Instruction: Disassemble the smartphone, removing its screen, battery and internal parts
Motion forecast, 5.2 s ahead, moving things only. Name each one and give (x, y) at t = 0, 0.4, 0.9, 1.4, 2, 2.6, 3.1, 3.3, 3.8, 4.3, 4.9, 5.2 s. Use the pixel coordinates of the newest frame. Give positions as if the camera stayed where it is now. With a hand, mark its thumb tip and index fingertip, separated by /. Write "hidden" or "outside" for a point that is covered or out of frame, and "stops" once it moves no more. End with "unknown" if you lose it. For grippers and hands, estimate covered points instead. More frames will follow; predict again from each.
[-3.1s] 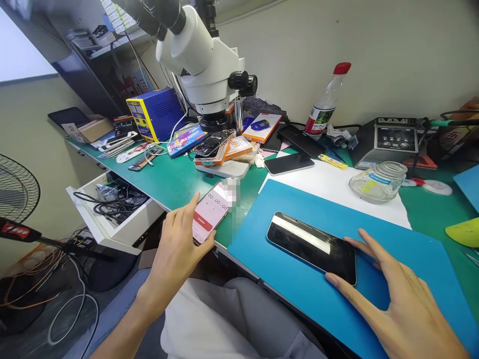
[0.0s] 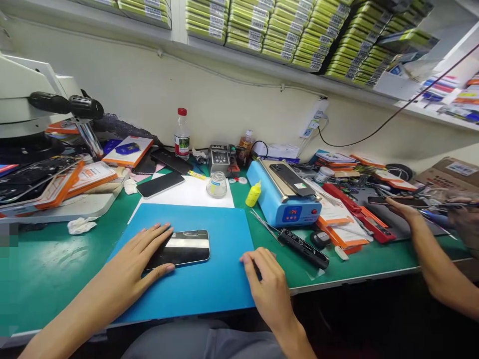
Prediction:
black smartphone with cracked screen: (177, 249) (171, 248) (188, 261) (182, 259) (171, 244) (155, 229) (164, 250) (161, 252) (168, 249) (176, 253) (184, 257) (184, 259)
small metal prying blade: hidden hidden hidden (170, 239) (221, 229) (222, 226) (221, 226) (221, 226) (224, 225) (222, 230) (196, 235) (195, 236)
left hand: (170, 263)/(174, 228) (169, 259)/(164, 221) (182, 286)/(180, 221) (168, 289)/(164, 245) (149, 244)/(153, 212) (134, 238)/(119, 247) (130, 247)/(124, 244) (129, 246)/(121, 245) (153, 242)/(158, 229) (169, 271)/(171, 237) (182, 278)/(183, 239) (181, 277)/(182, 240)
right hand: (246, 253)/(241, 265) (270, 254)/(264, 248) (267, 243)/(263, 237) (175, 233)/(168, 238) (225, 225)/(221, 214) (225, 225)/(218, 219) (219, 232)/(212, 219) (218, 233)/(212, 220) (226, 226)/(225, 221) (222, 224)/(227, 230) (199, 230)/(193, 235) (199, 231)/(192, 235)

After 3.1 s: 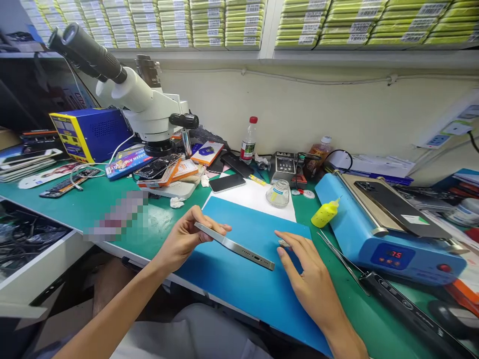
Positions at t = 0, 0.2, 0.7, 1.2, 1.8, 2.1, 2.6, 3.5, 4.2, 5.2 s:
black smartphone with cracked screen: (234, 246) (230, 247) (230, 246) (234, 253) (241, 260) (241, 261) (241, 261) (242, 261) (242, 228) (246, 264)
small metal prying blade: (284, 243) (283, 243) (284, 243) (283, 248) (256, 244) (255, 244) (253, 246) (258, 231) (290, 245) (234, 240)
left hand: (212, 234)/(205, 230) (211, 232)/(203, 229) (222, 235)/(223, 225) (227, 267)/(231, 236) (238, 278)/(241, 242) (237, 277)/(241, 243) (238, 278)/(240, 242) (237, 282)/(241, 238) (241, 203)/(247, 202) (228, 280)/(225, 245)
right hand: (280, 248)/(273, 232) (279, 249)/(272, 233) (288, 245)/(285, 238) (284, 241)/(287, 249) (259, 239)/(252, 242) (259, 239)/(251, 242) (257, 241)/(251, 245) (258, 230)/(257, 231) (293, 246)/(284, 241) (237, 235)/(233, 241)

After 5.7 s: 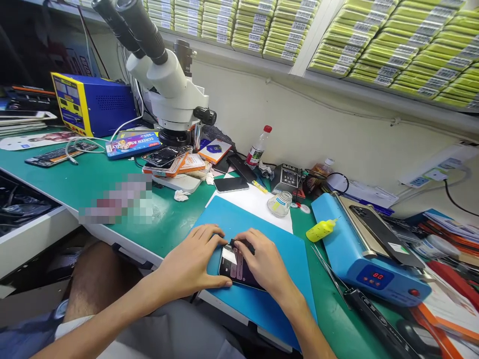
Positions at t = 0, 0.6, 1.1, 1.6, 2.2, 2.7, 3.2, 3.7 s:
small metal prying blade: (233, 243) (231, 244) (231, 242) (293, 262) stops
left hand: (229, 283)/(226, 246) (231, 284)/(227, 245) (230, 284)/(226, 244) (223, 275)/(240, 253) (236, 244)/(241, 244) (235, 236)/(241, 220) (232, 244)/(241, 225) (243, 254)/(243, 253)
right hand: (237, 240)/(233, 244) (236, 240)/(234, 247) (231, 239)/(231, 245) (291, 254)/(283, 249) (319, 265)/(316, 256) (253, 258)/(248, 260) (300, 259)/(294, 255) (312, 267)/(306, 262)

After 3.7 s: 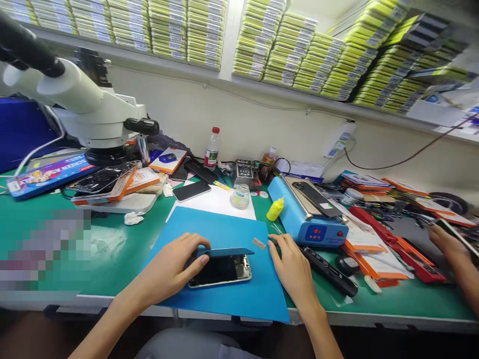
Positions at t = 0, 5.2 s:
left hand: (207, 253)/(210, 251) (210, 281)/(218, 241)

